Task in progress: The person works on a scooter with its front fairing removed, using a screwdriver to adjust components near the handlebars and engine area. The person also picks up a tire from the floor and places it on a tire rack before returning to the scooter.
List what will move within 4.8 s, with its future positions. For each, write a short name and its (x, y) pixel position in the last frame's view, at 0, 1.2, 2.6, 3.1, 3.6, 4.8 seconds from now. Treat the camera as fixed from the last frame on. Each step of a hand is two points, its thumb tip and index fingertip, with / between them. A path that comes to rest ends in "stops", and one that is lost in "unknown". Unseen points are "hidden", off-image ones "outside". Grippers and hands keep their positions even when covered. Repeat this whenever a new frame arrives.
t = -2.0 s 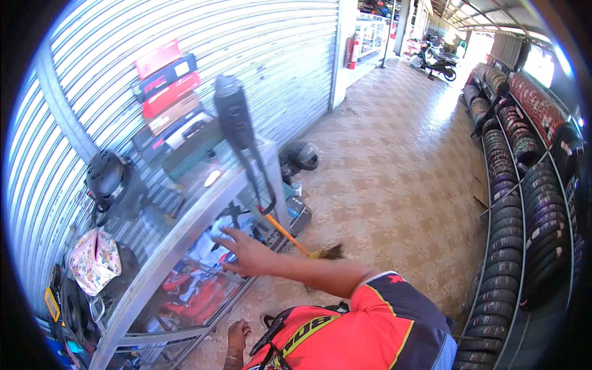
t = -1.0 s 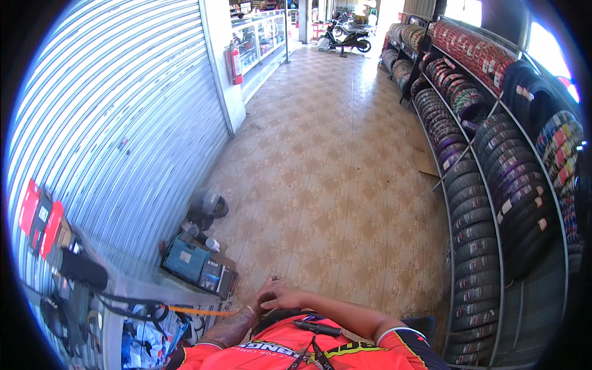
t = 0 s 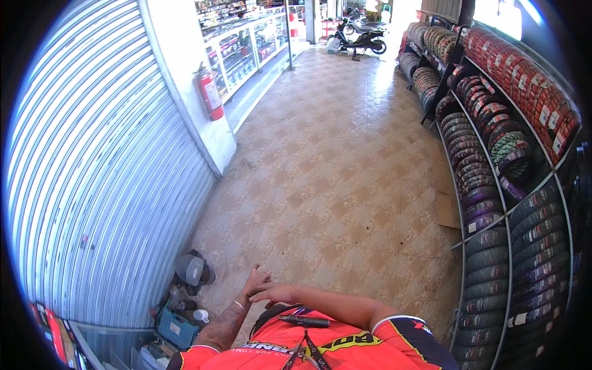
left hand: (269, 274)/(259, 264) (317, 143)/(308, 145) (351, 77)/(344, 77) (356, 67)/(350, 69) (363, 57)/(357, 59) (367, 44)/(363, 45)
right hand: (253, 298)/(248, 296) (392, 134)/(395, 135) (376, 60)/(377, 62) (395, 88)/(396, 92) (388, 57)/(389, 58) (385, 40)/(385, 41)

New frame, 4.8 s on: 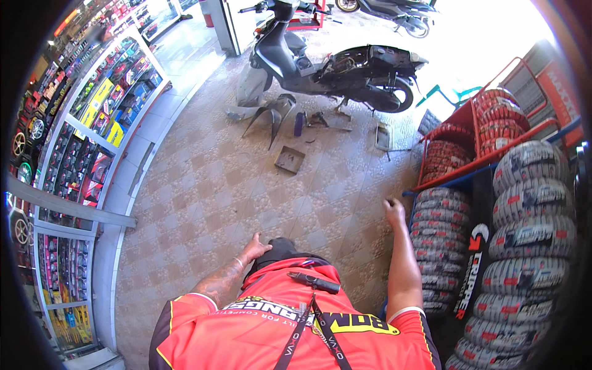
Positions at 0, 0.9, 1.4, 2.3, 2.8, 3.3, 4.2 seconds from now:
black scooter with panels removed: (328, 76) (328, 76) (328, 76) (322, 75) (322, 69) (323, 67) (324, 64)
left hand: (270, 248)/(258, 233) (301, 155)/(284, 157) (315, 115)/(299, 118) (336, 98)/(316, 105) (340, 101)/(321, 108) (337, 100)/(321, 110) (337, 98)/(319, 106)
right hand: (384, 202)/(387, 201) (388, 172)/(390, 174) (357, 49)/(357, 49) (313, 20)/(315, 22) stops

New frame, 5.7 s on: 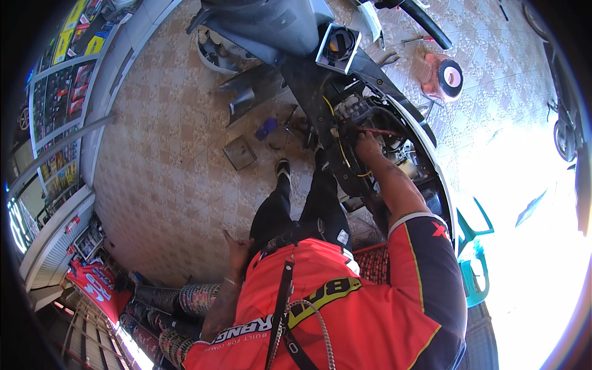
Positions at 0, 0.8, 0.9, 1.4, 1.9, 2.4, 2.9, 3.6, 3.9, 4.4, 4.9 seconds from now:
left hand: (252, 242)/(224, 233) (253, 246)/(224, 236) (253, 245)/(224, 235) (254, 243)/(224, 233) (250, 236)/(221, 228) (248, 226)/(219, 217) (248, 225)/(243, 220) (253, 239)/(249, 229) (270, 247)/(250, 231) (280, 245)/(262, 225) (280, 249)/(261, 227)
right hand: (361, 144)/(361, 138) (359, 149)/(360, 145) (358, 145)/(359, 138) (355, 144)/(355, 137) (342, 163)/(349, 156) (342, 182)/(350, 176) (362, 207)/(370, 202) (356, 240)/(362, 235) (368, 249)/(372, 245) (372, 276)/(374, 274) (361, 275)/(363, 271)

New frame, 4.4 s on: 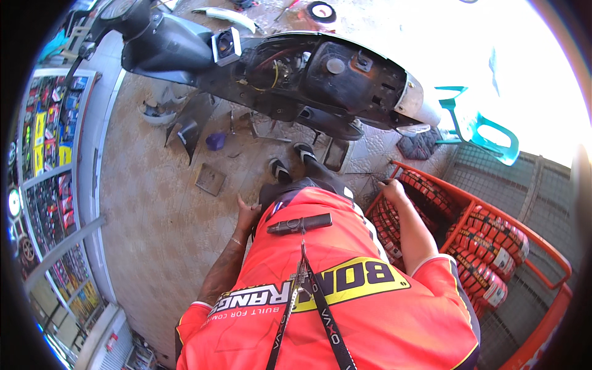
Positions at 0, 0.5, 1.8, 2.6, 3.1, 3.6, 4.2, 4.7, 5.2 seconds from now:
left hand: (261, 206)/(236, 198) (263, 210)/(237, 202) (331, 217)/(307, 222) (345, 216)/(318, 225) (341, 221)/(316, 234) (334, 216)/(312, 230) (321, 206)/(299, 218) (322, 201)/(302, 213) (326, 202)/(305, 213)
right hand: (378, 183)/(382, 184) (365, 189)/(367, 188) (270, 35)/(270, 27) outside outside outside outside outside outside

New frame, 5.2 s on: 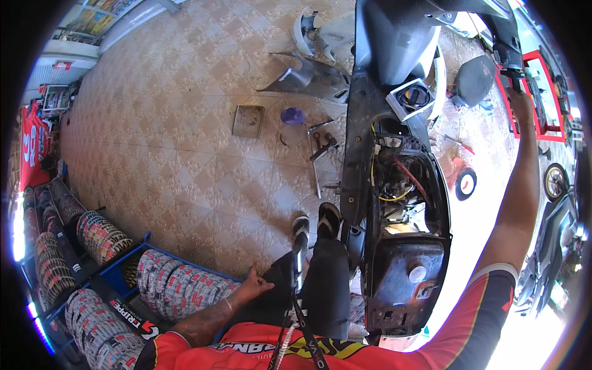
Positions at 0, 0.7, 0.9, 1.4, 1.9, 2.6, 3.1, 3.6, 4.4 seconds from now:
left hand: (272, 287)/(251, 263) (266, 284)/(247, 260) (272, 279)/(255, 256) (281, 275)/(259, 249) (274, 278)/(257, 253) (282, 267)/(265, 243) (271, 273)/(259, 251) (285, 271)/(274, 246) (283, 265)/(274, 245)

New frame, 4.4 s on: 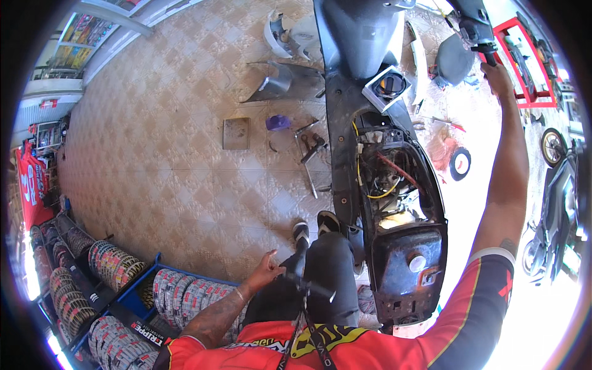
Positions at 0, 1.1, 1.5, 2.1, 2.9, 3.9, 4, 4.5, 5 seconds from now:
left hand: (285, 269)/(275, 251) (283, 269)/(272, 251) (292, 273)/(282, 255) (291, 273)/(281, 258) (294, 269)/(285, 253) (297, 266)/(288, 249) (294, 268)/(285, 252) (296, 269)/(286, 251) (287, 274)/(279, 258)
right hand: (482, 63)/(486, 74) (480, 59)/(486, 64) (479, 63)/(481, 71) (475, 57)/(481, 59) (477, 58)/(483, 67) (478, 54)/(484, 61) (477, 54)/(483, 64) (476, 58)/(480, 66) (471, 51)/(476, 60)

